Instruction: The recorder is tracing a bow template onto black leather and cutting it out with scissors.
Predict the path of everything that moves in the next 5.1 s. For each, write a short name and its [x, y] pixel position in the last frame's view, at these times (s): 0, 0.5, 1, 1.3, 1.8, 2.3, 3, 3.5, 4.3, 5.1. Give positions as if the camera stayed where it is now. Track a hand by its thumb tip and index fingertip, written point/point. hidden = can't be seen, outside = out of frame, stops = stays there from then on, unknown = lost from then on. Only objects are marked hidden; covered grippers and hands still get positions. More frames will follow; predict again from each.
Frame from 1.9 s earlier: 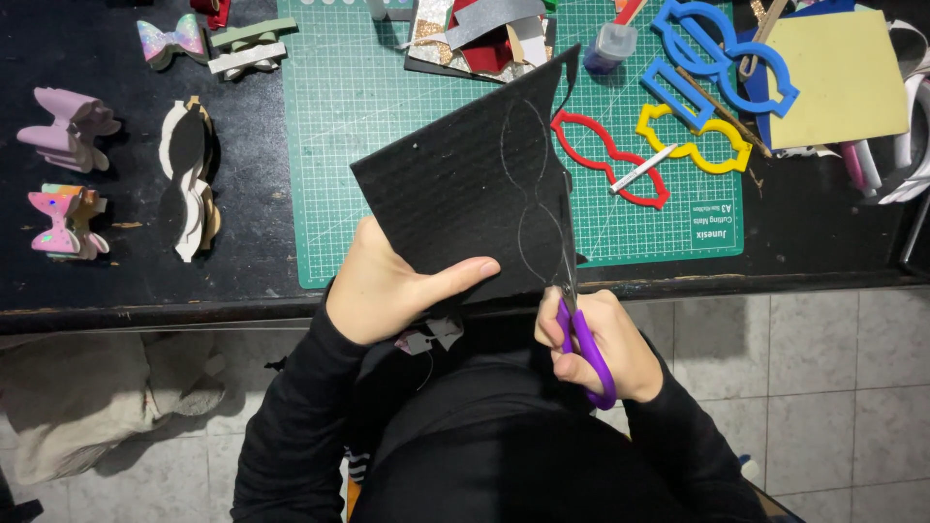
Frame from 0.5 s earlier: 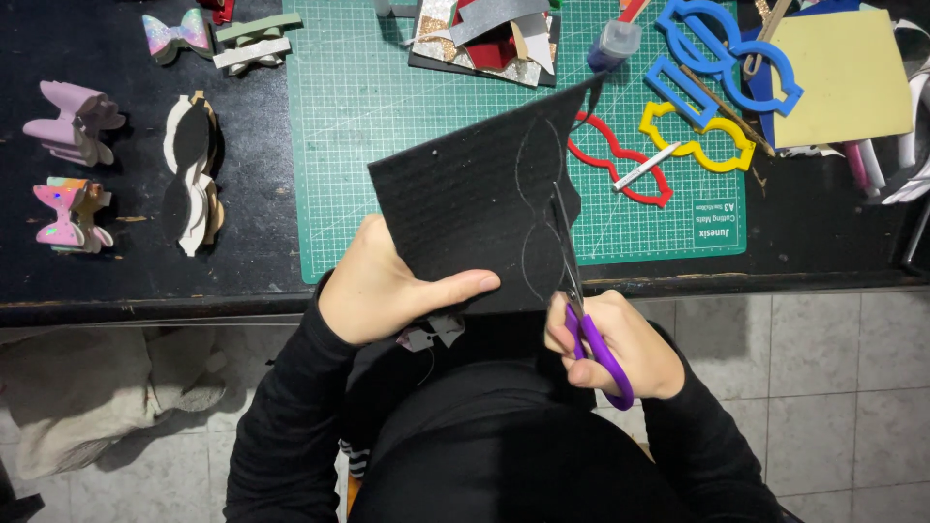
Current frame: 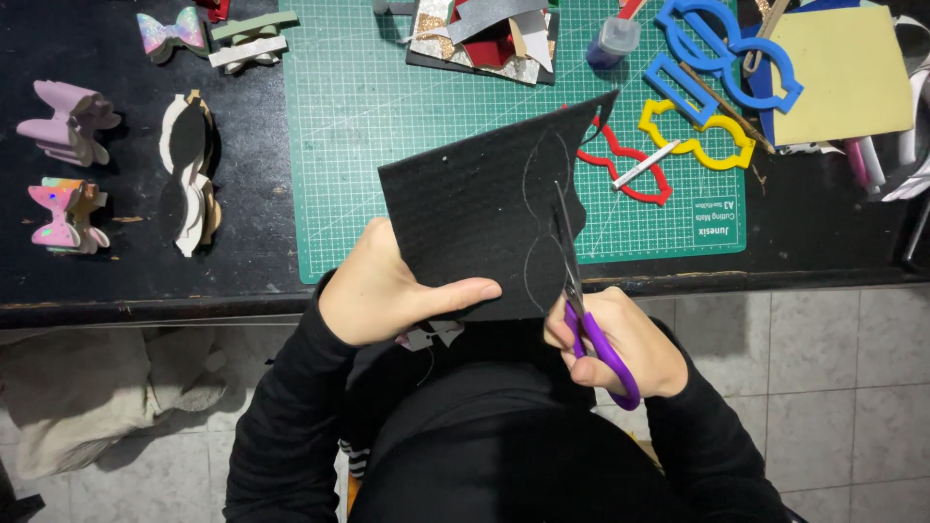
black leather sheet with traced bow: [487, 212] [497, 226] [499, 231] [500, 233] [501, 232] [504, 232] [508, 246] [505, 243] [511, 251] [517, 264]
purple-handled scissors: [577, 302] [578, 309] [578, 306] [580, 306] [581, 307] [574, 302] [572, 325] [569, 324] [572, 348] [576, 296]
left hand: [492, 294]/[484, 242] [490, 305]/[486, 247] [487, 309]/[481, 251] [485, 309]/[479, 244] [485, 310]/[475, 240] [504, 267]/[492, 229] [503, 281]/[496, 252] [502, 279]/[492, 247] [508, 268]/[502, 242] [515, 285]/[513, 261]
right hand: [579, 377]/[576, 347] [585, 391]/[584, 350] [589, 390]/[587, 349] [590, 391]/[598, 350] [587, 391]/[603, 352] [561, 378]/[572, 349] [554, 370]/[530, 347] [541, 367]/[545, 349] [550, 366]/[528, 344] [557, 363]/[529, 297]

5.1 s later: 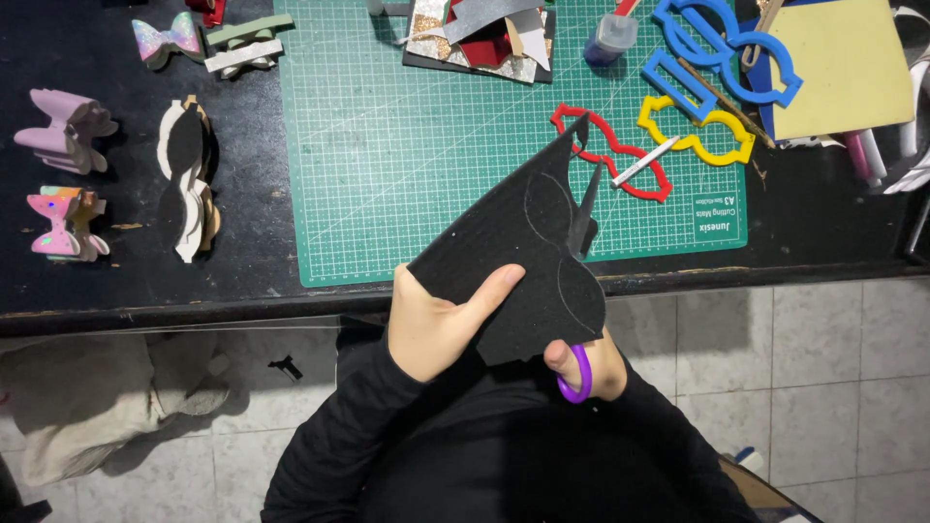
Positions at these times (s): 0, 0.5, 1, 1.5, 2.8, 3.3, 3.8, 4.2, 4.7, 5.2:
black leather sheet with traced bow: [516, 259] [515, 260] [515, 265] [508, 265] [503, 282] [493, 288] [491, 293] [487, 294] [477, 298] [481, 306]
left hand: [515, 279]/[513, 255] [514, 280]/[514, 250] [514, 286]/[514, 261] [508, 282]/[508, 252] [502, 300]/[494, 268] [495, 301]/[492, 253] [492, 290]/[495, 253] [491, 294]/[493, 255] [484, 294]/[495, 223] [488, 302]/[508, 233]
right hand: [558, 357]/[530, 292] [552, 355]/[522, 304] [561, 353]/[532, 271] [572, 358]/[528, 324] [579, 356]/[522, 280] [581, 364]/[550, 327] [581, 362]/[570, 329] [578, 364]/[569, 339] [570, 375]/[577, 346] [587, 376]/[579, 344]

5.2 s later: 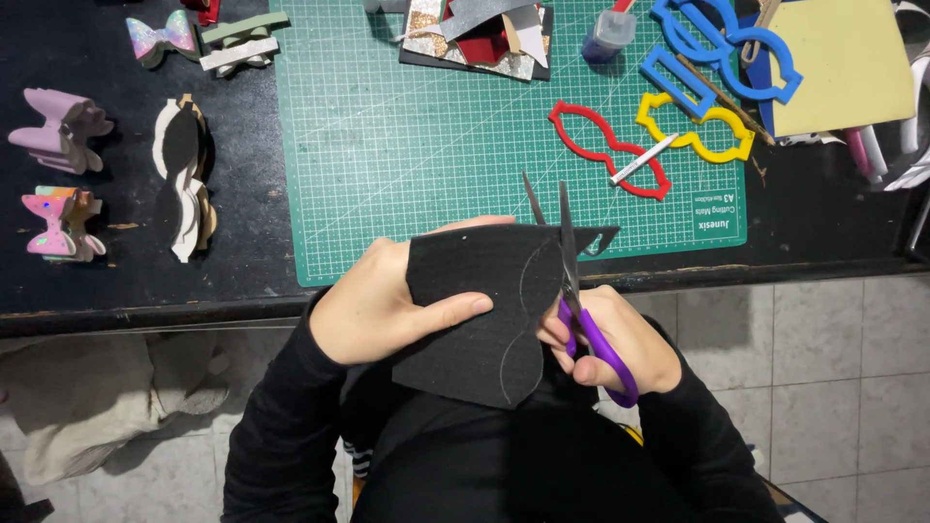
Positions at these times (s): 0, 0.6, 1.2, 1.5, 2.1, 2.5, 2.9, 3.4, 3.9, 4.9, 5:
black leather sheet with traced bow: [478, 309] [474, 311] [479, 312] [493, 316] [494, 315] [486, 312] [443, 300] [441, 292] [449, 285] [484, 131] [490, 131]
purple-handled scissors: [573, 299] [576, 300] [573, 301] [570, 294] [570, 294] [568, 292] [581, 309] [584, 307] [595, 305] [543, 283] [542, 287]
left hand: [485, 306]/[505, 235] [485, 307]/[504, 233] [486, 311]/[479, 280] [499, 318]/[491, 293] [500, 318]/[499, 283] [493, 314]/[498, 281] [456, 301]/[451, 278] [451, 297]/[421, 277] [460, 284]/[485, 259] [489, 222]/[450, 199] [489, 222]/[449, 195]
right hand: [586, 381]/[578, 346] [574, 381]/[587, 348] [570, 383]/[577, 353] [559, 374]/[540, 327] [549, 362]/[535, 320] [555, 365]/[552, 333] [593, 392]/[600, 337] [595, 381]/[615, 340] [607, 384]/[621, 341] [515, 357]/[545, 324] [525, 362]/[549, 324]

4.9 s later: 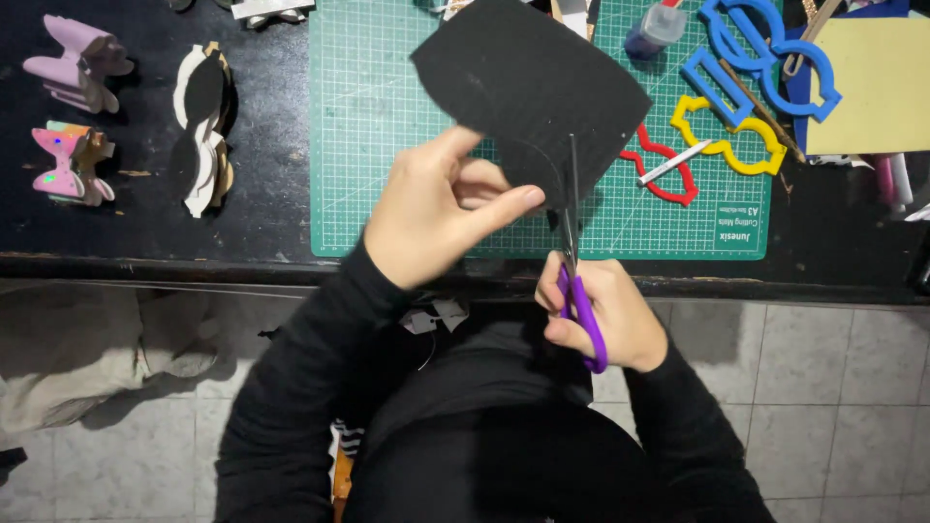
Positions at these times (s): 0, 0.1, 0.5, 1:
black leather sheet with traced bow: [535, 99] [541, 98] [571, 100] [569, 96]
left hand: [529, 193]/[488, 167] [529, 192]/[488, 162] [542, 201]/[502, 151] [542, 201]/[505, 151]
right hand: [539, 332]/[566, 306] [551, 337]/[571, 306] [578, 350]/[574, 306] [570, 343]/[582, 308]

